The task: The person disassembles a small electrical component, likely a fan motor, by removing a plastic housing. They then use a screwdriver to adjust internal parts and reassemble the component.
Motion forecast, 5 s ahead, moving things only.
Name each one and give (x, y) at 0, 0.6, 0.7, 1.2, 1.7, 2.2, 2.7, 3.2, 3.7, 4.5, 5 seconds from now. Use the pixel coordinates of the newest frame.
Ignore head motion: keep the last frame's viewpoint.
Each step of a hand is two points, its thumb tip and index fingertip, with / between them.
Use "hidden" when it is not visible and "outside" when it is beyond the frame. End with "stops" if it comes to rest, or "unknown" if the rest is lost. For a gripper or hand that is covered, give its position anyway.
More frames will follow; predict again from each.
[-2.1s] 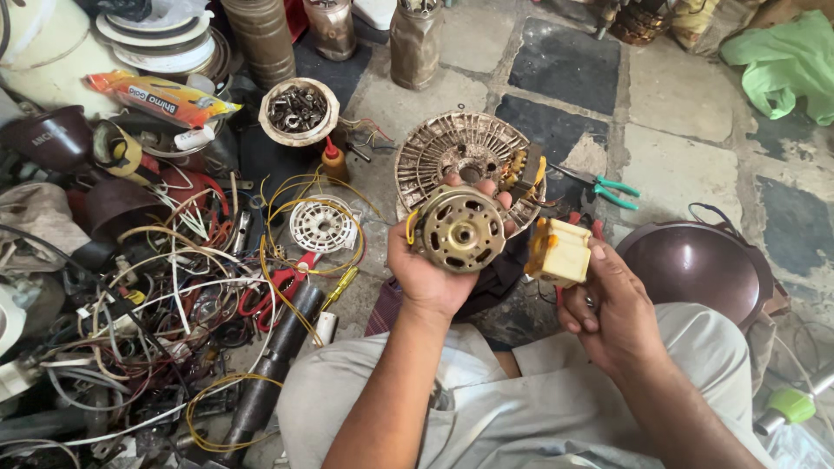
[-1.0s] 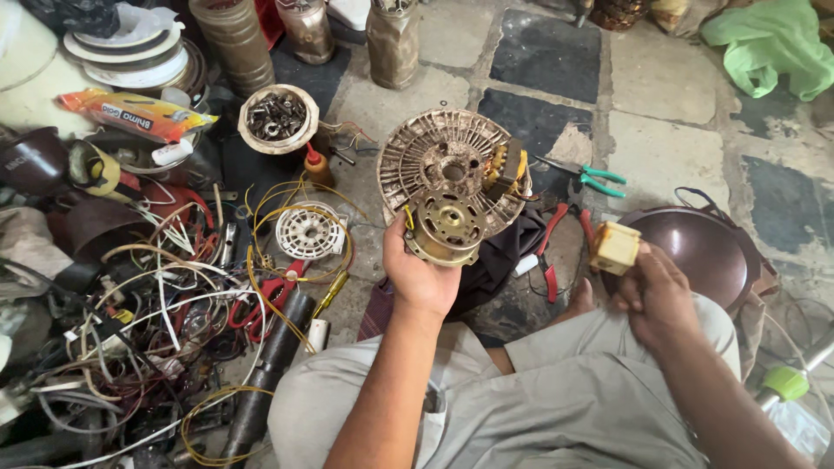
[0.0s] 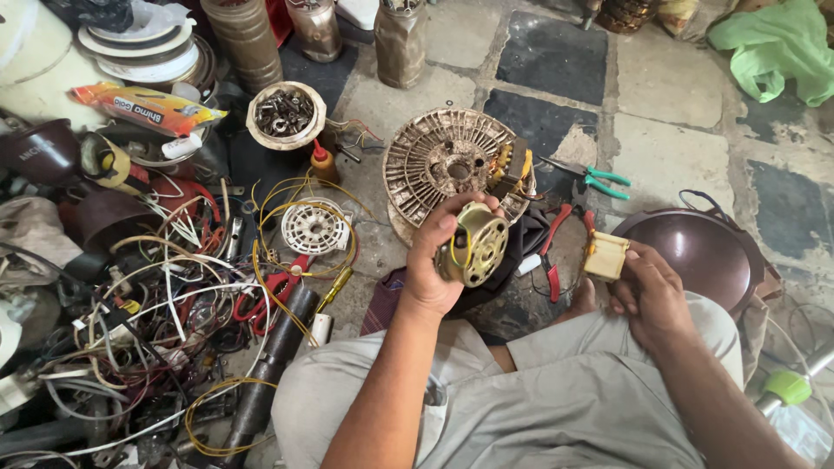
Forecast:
round brass-colored motor housing: (474, 246) (433, 285) (427, 283) (459, 243) (464, 246) (475, 244) (434, 232) (420, 220) (459, 234) (516, 278) (489, 257)
cream plastic gearbox: (606, 255) (608, 259) (608, 259) (604, 260) (607, 260) (610, 259) (608, 260) (605, 258) (606, 263) (578, 241) (559, 266)
left hand: (447, 220)/(477, 196) (384, 240)/(446, 237) (383, 231)/(442, 234) (418, 207)/(456, 195) (428, 216)/(462, 202) (467, 235)/(467, 197) (394, 210)/(422, 197) (369, 216)/(429, 195) (415, 210)/(465, 199) (482, 236)/(544, 238) (462, 215)/(501, 230)
right hand: (634, 256)/(616, 244) (635, 259)/(616, 249) (635, 259)/(617, 248) (633, 259)/(615, 247) (635, 260)/(617, 248) (639, 262)/(617, 244) (636, 263)/(614, 248) (637, 259)/(615, 254) (639, 265)/(620, 247) (582, 275)/(611, 231) (566, 289)/(576, 248)

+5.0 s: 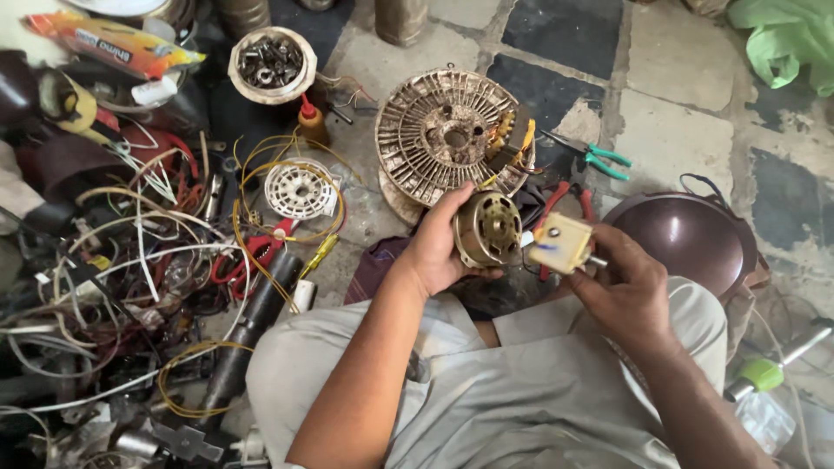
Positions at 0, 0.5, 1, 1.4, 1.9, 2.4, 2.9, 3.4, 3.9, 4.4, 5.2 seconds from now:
round brass-colored motor housing: (489, 231) (485, 229) (483, 230) (490, 224) (489, 231) (491, 232) (491, 228) (490, 224) (491, 224) (485, 214) (482, 218)
cream plastic gearbox: (560, 244) (532, 240) (526, 226) (571, 215) (614, 218) (624, 219) (611, 218) (608, 219) (573, 272) (463, 318) (525, 323)
left hand: (464, 184)/(503, 203) (459, 175)/(509, 207) (463, 174)/(515, 213) (438, 165)/(515, 200) (439, 162)/(530, 201) (443, 166)/(530, 210) (447, 165)/(527, 205) (454, 171)/(515, 201) (463, 161)/(516, 198) (452, 164)/(497, 190) (450, 166)/(511, 193)
right hand: (565, 268)/(580, 225) (553, 266)/(556, 216) (549, 258)/(552, 206) (570, 253)/(594, 202) (601, 251)/(626, 206) (611, 251)/(643, 212) (600, 252)/(627, 207) (597, 254)/(622, 208) (580, 292)/(581, 247) (503, 329)/(475, 296) (557, 343)/(541, 302)

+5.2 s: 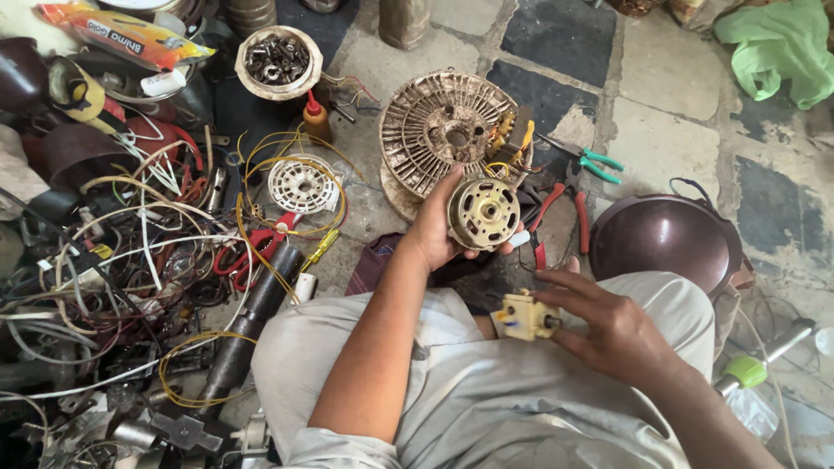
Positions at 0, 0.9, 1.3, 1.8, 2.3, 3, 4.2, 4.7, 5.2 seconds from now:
round brass-colored motor housing: (483, 214) (486, 211) (483, 219) (514, 219) (529, 242) (536, 233) (521, 227) stops
cream plastic gearbox: (524, 317) (594, 282) (589, 289) (563, 296) (587, 267) (576, 266) (556, 247) stops
left hand: (454, 162)/(512, 190) (453, 167)/(512, 173) (454, 172)/(518, 185) (470, 190)/(527, 175) (482, 194)/(503, 203) (503, 204)/(543, 181) (498, 212)/(534, 179) stops
right hand: (555, 336)/(540, 296) (600, 315)/(616, 272) (596, 321)/(609, 278) (561, 325)/(571, 283) (593, 282)/(584, 275) (570, 298)/(599, 268) (544, 283)/(582, 252) (542, 289)/(581, 258) (544, 284)/(587, 258)

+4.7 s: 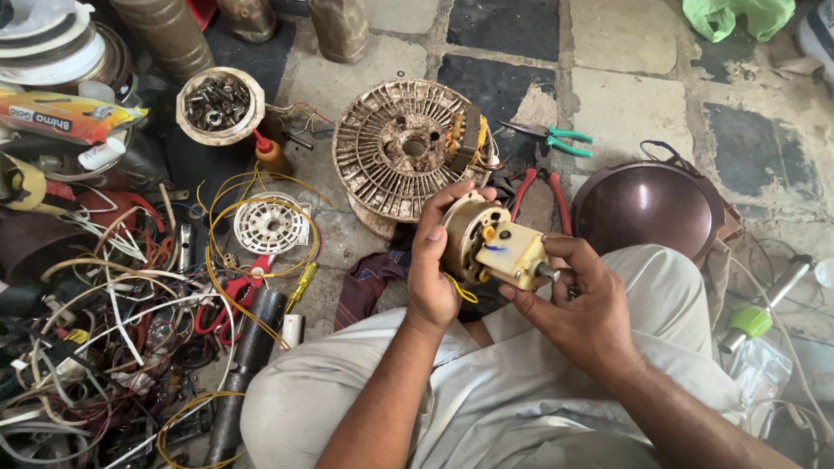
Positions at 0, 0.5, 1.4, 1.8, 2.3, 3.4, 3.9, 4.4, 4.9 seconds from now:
left hand: (437, 227)/(468, 184) (439, 229)/(469, 185) (438, 230)/(466, 185) (436, 229)/(464, 185) (434, 228)/(462, 185) (442, 221)/(474, 195) (500, 256)/(474, 202) (479, 239)/(471, 200) (502, 253)/(499, 216)
right hand: (508, 292)/(541, 253) (509, 286)/(546, 252) (506, 286)/(543, 251) (509, 286)/(545, 251) (502, 287)/(537, 252) (503, 279)/(522, 250) (501, 274)/(535, 269) (502, 276)/(527, 245) (541, 264)/(513, 234)

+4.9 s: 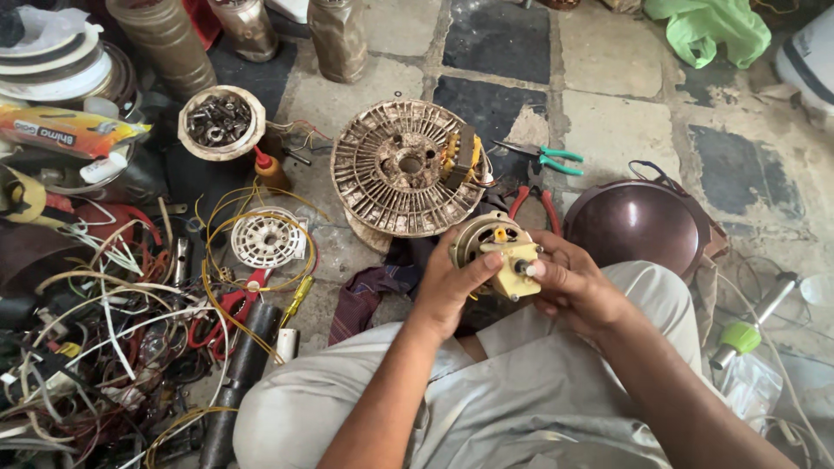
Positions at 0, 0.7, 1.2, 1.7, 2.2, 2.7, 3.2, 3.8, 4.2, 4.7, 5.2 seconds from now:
round brass-colored motor housing: (480, 245) (489, 231) (428, 205) (428, 207) (430, 211) (427, 212) (423, 211) (158, 174) (202, 147) (301, 162) (344, 170)
cream plastic gearbox: (513, 267) (515, 250) (450, 219) (449, 225) (454, 230) (457, 229) (452, 226) (203, 161) (244, 149) (333, 174) (376, 185)
yellow-handled screwdriver: (297, 298) (297, 298) (297, 298) (297, 298) (297, 298) (297, 298) (297, 298) (297, 298) (359, 254) (464, 181) (437, 183)
left hand: (496, 257)/(493, 222) (521, 272)/(486, 213) (460, 231)/(421, 186) (455, 240)/(424, 188) (458, 245)/(429, 195) (459, 246)/(428, 194) (460, 249)/(420, 195) (215, 170)/(147, 161) (272, 165)/(182, 126) (352, 192)/(276, 145) (398, 203)/(325, 151)
right hand: (533, 268)/(507, 240) (537, 256)/(512, 221) (525, 268)/(516, 268) (514, 194)/(503, 188) (477, 183)/(473, 180) (455, 203)/(453, 200) (455, 195)/(458, 192) (323, 266)/(319, 261) (320, 299)/(304, 281) (489, 198)/(482, 186) (438, 194)/(436, 167)

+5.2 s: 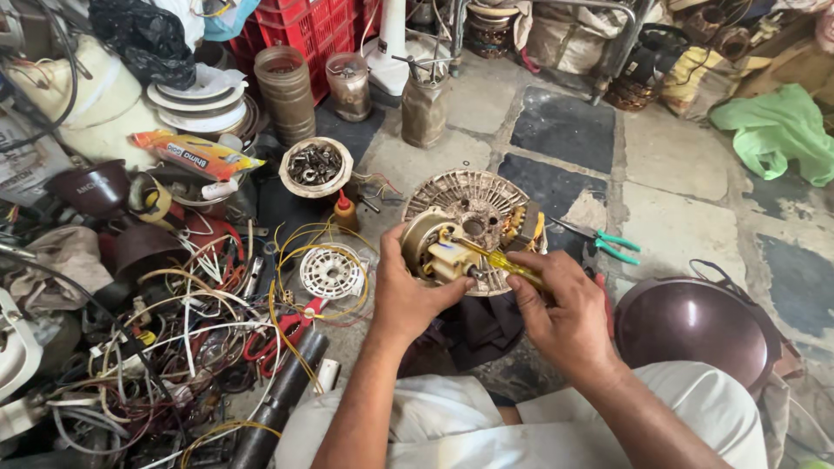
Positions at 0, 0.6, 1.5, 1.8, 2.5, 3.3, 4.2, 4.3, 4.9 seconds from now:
round brass-colored motor housing: (429, 242) (427, 242) (428, 241) (430, 242) (446, 244) (452, 247) (443, 246) (445, 246) (449, 250)
cream plastic gearbox: (453, 259) (453, 259) (454, 254) (455, 255) (464, 266) (468, 268) (452, 250) (455, 251) (459, 255)
yellow-handled screwdriver: (513, 268) (511, 262) (509, 257) (507, 260) (502, 265) (517, 293) (550, 362) (555, 363) (554, 294)
left hand: (471, 279)/(415, 224) (470, 277)/(414, 224) (474, 270)/(410, 224) (475, 269)/(411, 223) (481, 282)/(428, 226) (481, 284)/(437, 230) (440, 254)/(433, 227) (444, 256)/(436, 228) (449, 259)/(439, 231)
right hand: (512, 278)/(514, 254) (519, 270)/(529, 246) (513, 262)/(531, 252) (515, 262)/(533, 258) (521, 268)/(525, 283) (521, 276)/(515, 306) (532, 361)/(522, 351) (534, 366)/(528, 353) (528, 298)/(521, 292)

